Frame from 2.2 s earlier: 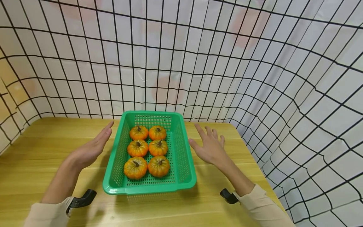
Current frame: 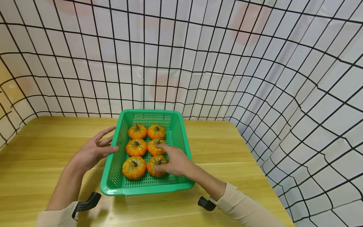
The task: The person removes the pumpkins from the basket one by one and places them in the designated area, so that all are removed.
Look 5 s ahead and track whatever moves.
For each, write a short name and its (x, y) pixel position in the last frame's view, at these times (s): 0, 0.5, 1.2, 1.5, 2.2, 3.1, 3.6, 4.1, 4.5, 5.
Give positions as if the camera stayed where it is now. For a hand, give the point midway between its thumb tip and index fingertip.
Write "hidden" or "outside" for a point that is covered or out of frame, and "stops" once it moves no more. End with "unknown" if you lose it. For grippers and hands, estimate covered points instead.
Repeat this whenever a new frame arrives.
small orange pumpkin: (157, 166) (157, 166) (157, 166) (157, 166) (157, 166) (157, 165) (158, 158) (164, 148) (175, 140) (189, 137)
right hand: (158, 156) (157, 159) (155, 160) (156, 161) (157, 163) (157, 163) (157, 156) (163, 146) (174, 139) (189, 135)

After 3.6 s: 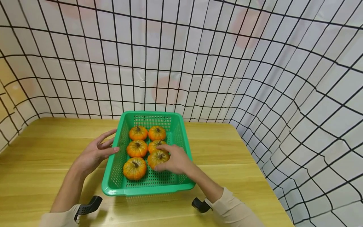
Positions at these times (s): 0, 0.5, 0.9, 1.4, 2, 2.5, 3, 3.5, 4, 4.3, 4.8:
small orange pumpkin: (159, 160) (165, 149) (176, 142) (190, 138) (199, 136) stops
right hand: (158, 157) (164, 147) (175, 140) (190, 136) (200, 134) (204, 134) stops

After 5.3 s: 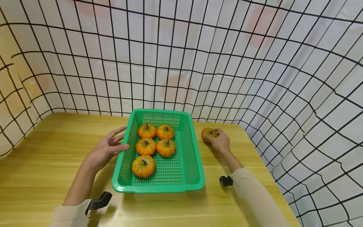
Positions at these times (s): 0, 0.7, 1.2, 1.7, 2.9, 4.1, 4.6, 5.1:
right hand: (213, 132) (215, 125) (209, 119) (196, 115) (148, 140) (144, 162) stops

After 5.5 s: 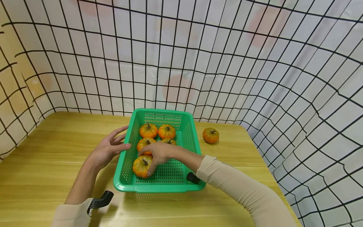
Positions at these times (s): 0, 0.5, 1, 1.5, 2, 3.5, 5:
small orange pumpkin: (144, 166) (144, 167) (144, 166) (144, 167) (145, 156) (175, 133) (215, 122)
right hand: (146, 165) (146, 165) (146, 165) (147, 165) (147, 155) (177, 133) (215, 120)

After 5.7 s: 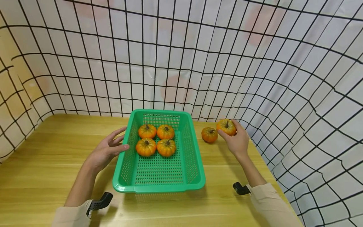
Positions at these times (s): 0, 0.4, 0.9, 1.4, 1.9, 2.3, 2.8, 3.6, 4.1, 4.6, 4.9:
small orange pumpkin: (226, 128) (229, 131) (229, 133) (227, 135) stops
right hand: (227, 125) (230, 127) (231, 129) (230, 132) (230, 132) (229, 133) (230, 133) (230, 133) (230, 132) (234, 127) (232, 122)

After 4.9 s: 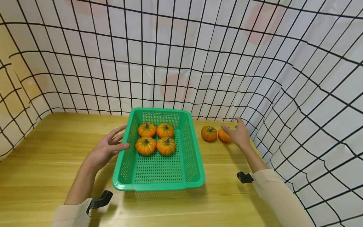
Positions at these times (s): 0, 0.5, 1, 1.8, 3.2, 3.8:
right hand: (231, 121) (217, 117) (203, 119) (184, 127) (166, 139) (166, 140)

